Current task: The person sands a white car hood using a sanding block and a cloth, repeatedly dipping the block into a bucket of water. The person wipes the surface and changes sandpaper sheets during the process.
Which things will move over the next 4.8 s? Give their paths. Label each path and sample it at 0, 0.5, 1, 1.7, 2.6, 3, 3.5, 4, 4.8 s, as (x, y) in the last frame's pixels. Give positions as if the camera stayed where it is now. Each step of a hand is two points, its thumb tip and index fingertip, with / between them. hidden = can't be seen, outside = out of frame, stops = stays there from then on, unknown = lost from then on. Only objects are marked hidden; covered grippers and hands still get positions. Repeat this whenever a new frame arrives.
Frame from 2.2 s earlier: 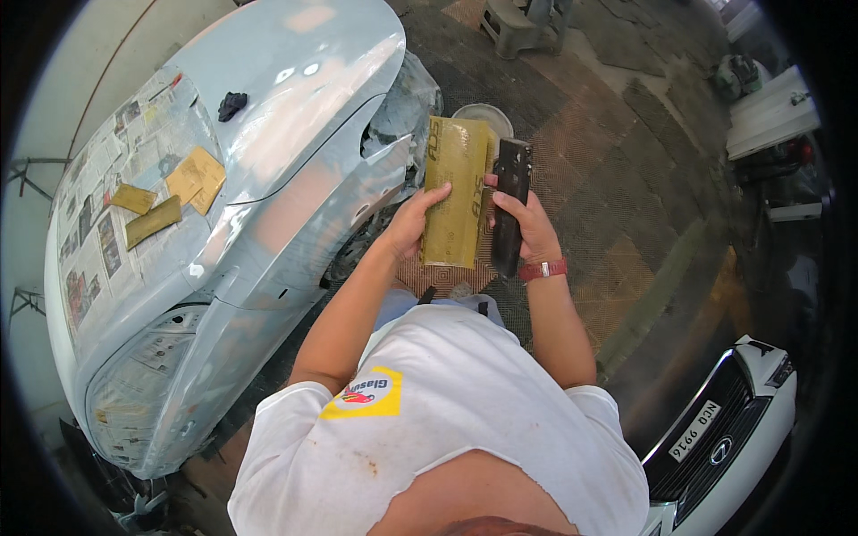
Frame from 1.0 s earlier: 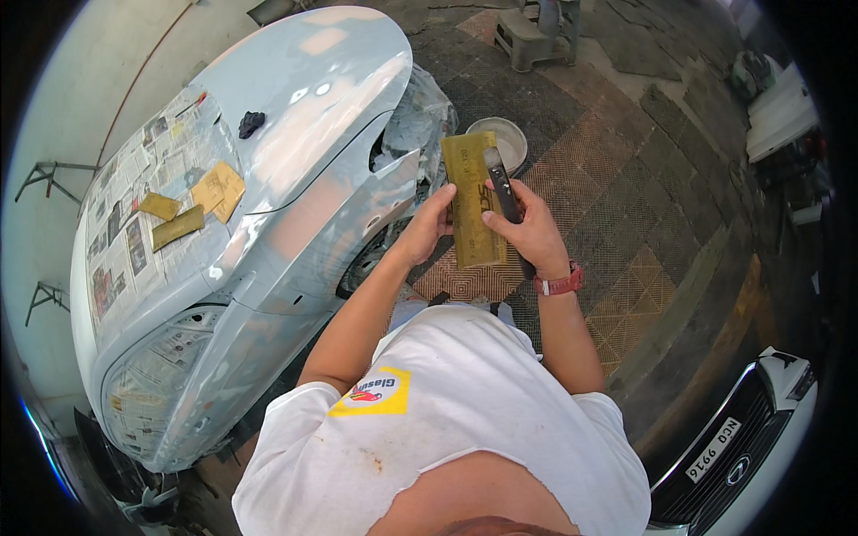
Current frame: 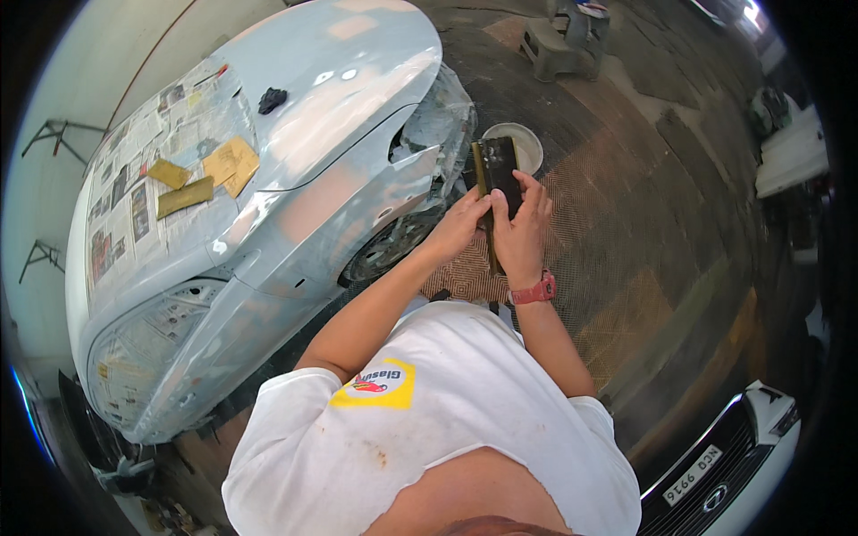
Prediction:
black sanding block: (501, 194) (541, 199) (493, 164) (422, 120) (520, 153) (497, 120) (506, 170) (496, 174) (414, 41)
dark blue cloth: (272, 99) (272, 99) (272, 99) (272, 99) (390, 78) (482, 117) (494, 157) (500, 180) (410, 30)
left hand: (486, 191)/(497, 189) (537, 128)/(511, 136) (511, 54)/(509, 38) (395, 151)/(407, 112) (397, 85)/(390, 89) (427, 93)/(426, 73) (398, 89)/(388, 68) (394, 88)/(385, 63) (381, 58)/(398, 61)
right hand: (492, 196)/(515, 175) (542, 203)/(554, 177) (548, 219)/(559, 215) (378, 157)/(403, 121) (538, 146)/(526, 145) (499, 116)/(488, 120) (499, 162)/(506, 177) (494, 167)/(491, 178) (413, 40)/(411, 45)

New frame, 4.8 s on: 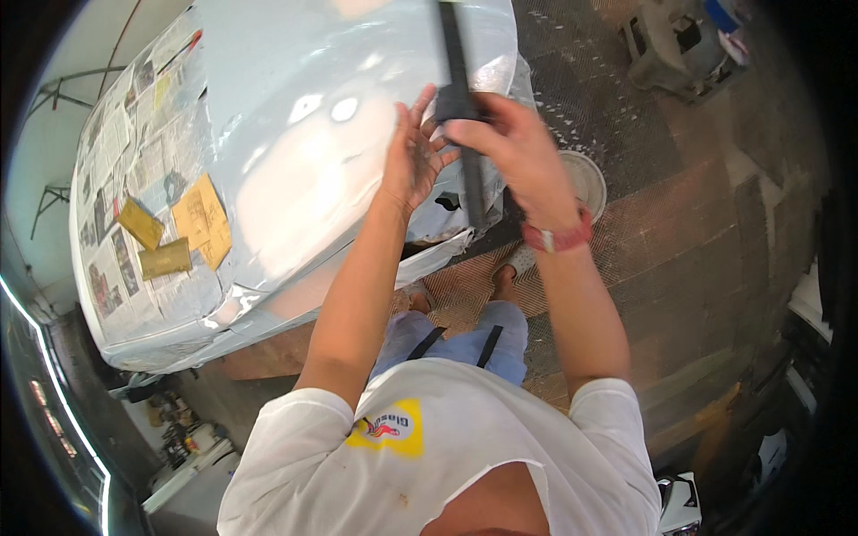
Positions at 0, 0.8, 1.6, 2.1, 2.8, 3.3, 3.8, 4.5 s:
black sanding block: (461, 114) (303, 185) (272, 195) (339, 114) (312, 163) (319, 169) (319, 170) (313, 160)
dark blue cloth: (454, 106) (194, 224) (303, 206) (402, 189) (351, 153) (434, 157) (447, 157) (443, 154)
left hand: (396, 104)/(431, 97) (269, 165)/(267, 153) (291, 198)/(285, 167) (361, 119)/(365, 90) (344, 165)/(352, 140) (341, 169)/(356, 143) (337, 174)/(356, 150) (330, 164)/(345, 138)
right hand: (456, 126)/(455, 111) (284, 187)/(332, 161) (330, 142)/(351, 146) (396, 163)/(435, 152) (351, 141)/(358, 130) (429, 136)/(462, 133) (437, 141)/(467, 139) (431, 143)/(462, 141)

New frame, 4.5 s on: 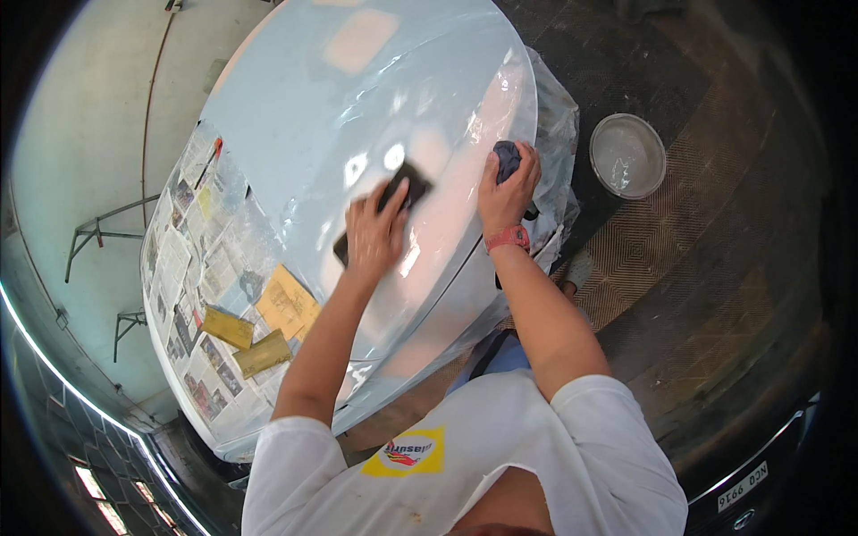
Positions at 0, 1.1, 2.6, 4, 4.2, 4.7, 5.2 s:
black sanding block: (383, 213) (338, 251) (370, 234) (427, 123) (393, 180) (371, 208) (392, 191)
dark blue cloth: (507, 159) (518, 152) (374, 169) (528, 143) (652, 196) (386, 230) (335, 261)
left hand: (401, 212)/(406, 182) (360, 250)/(350, 228) (414, 204)/(409, 176) (449, 118)/(449, 92) (423, 178)/(426, 144) (357, 225)/(377, 205) (346, 244)/(327, 251)
right hand: (489, 157)/(517, 143) (501, 147)/(526, 137) (374, 156)/(382, 156) (516, 148)/(540, 129) (642, 185)/(657, 186) (465, 209)/(471, 161) (418, 205)/(385, 202)

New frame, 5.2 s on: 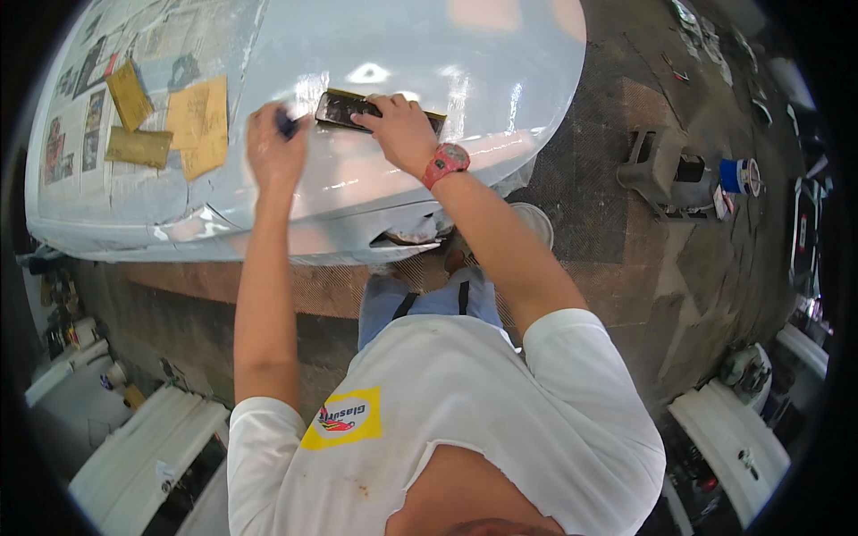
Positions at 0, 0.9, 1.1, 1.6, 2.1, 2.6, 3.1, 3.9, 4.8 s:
black sanding block: (378, 118) (421, 115) (484, 131) (477, 125) (499, 129) (452, 132) (408, 135) (268, 114) (279, 115)
dark blue cloth: (284, 123) (240, 187) (246, 183) (247, 185) (242, 192) (244, 197) (235, 207) (236, 209) (237, 220)
left hand: (305, 119)/(286, 109) (252, 178)/(231, 182) (261, 174)/(238, 178) (262, 174)/(238, 180) (254, 182)/(231, 190) (250, 183)/(227, 191) (244, 198)/(228, 212) (244, 196)/(228, 215) (244, 205)/(230, 231)
right hand: (378, 141)/(360, 115) (449, 122)/(427, 99) (503, 134)/(479, 113) (499, 127)/(473, 107) (516, 135)/(493, 117) (477, 139)/(445, 123) (436, 137)/(396, 124) (289, 118)/(261, 106) (261, 130)/(221, 121)

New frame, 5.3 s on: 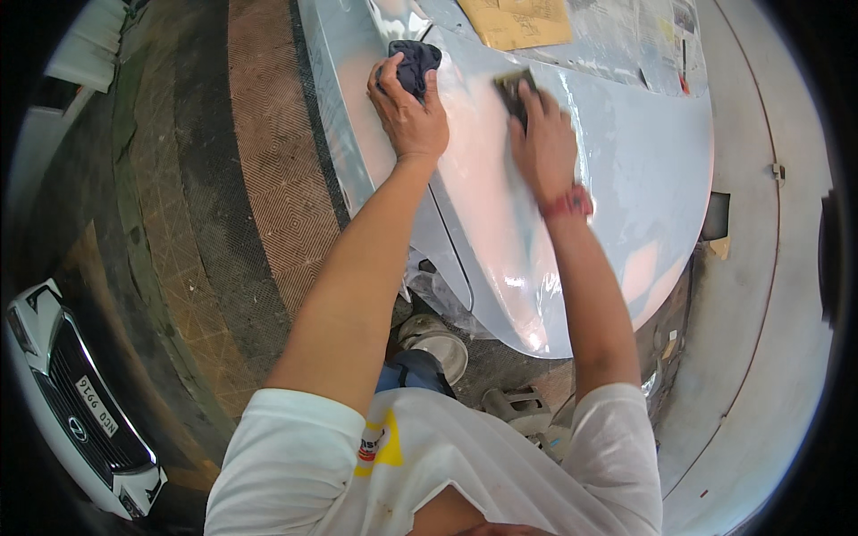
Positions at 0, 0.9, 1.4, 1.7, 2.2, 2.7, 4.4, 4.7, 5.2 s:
black sanding block: (531, 123) (530, 107) (515, 115) (535, 175) (528, 202) (522, 148) (557, 136) (548, 208) (524, 149)
dark blue cloth: (414, 67) (431, 68) (419, 67) (434, 46) (406, 68) (420, 68) (405, 70) stops
left hand: (433, 74)/(394, 57) (452, 78)/(415, 57) (443, 75)/(406, 55) (461, 71)/(429, 51) (429, 75)/(389, 58) (439, 76)/(400, 58) (426, 81)/(387, 64) stops
right hand: (515, 126)/(524, 86) (524, 112)/(524, 72) (509, 115)/(514, 78) (530, 178)/(534, 146) (517, 205)/(518, 163) (507, 152)/(508, 103) (552, 150)/(558, 114) (548, 223)/(550, 184) (525, 169)/(523, 125)

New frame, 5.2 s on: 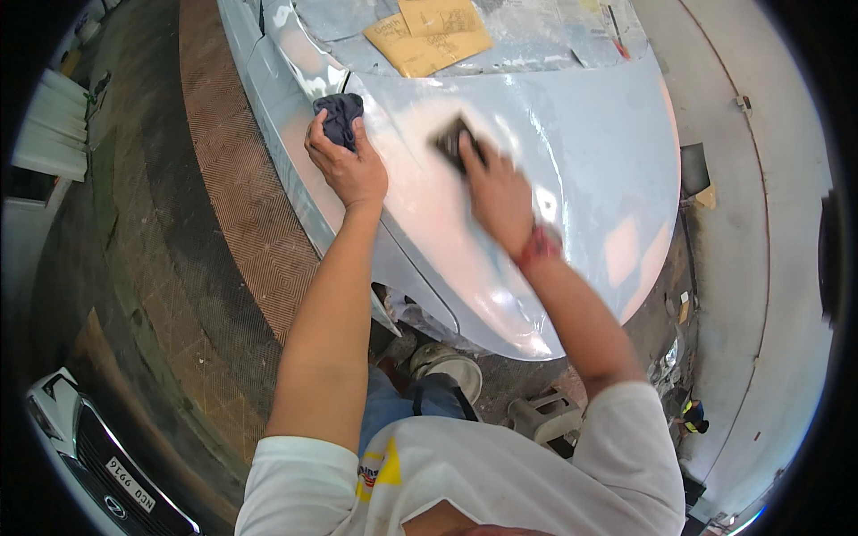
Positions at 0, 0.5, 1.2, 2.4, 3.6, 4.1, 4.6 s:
black sanding block: (473, 163) (465, 157) (426, 127) (507, 223) (527, 131) (492, 107) (440, 130)
right hand: (479, 183)/(466, 141) (459, 177)/(454, 129) (416, 137)/(414, 95) (515, 244)/(507, 208) (511, 140)/(513, 107) (477, 107)/(481, 74) (429, 141)/(429, 107)

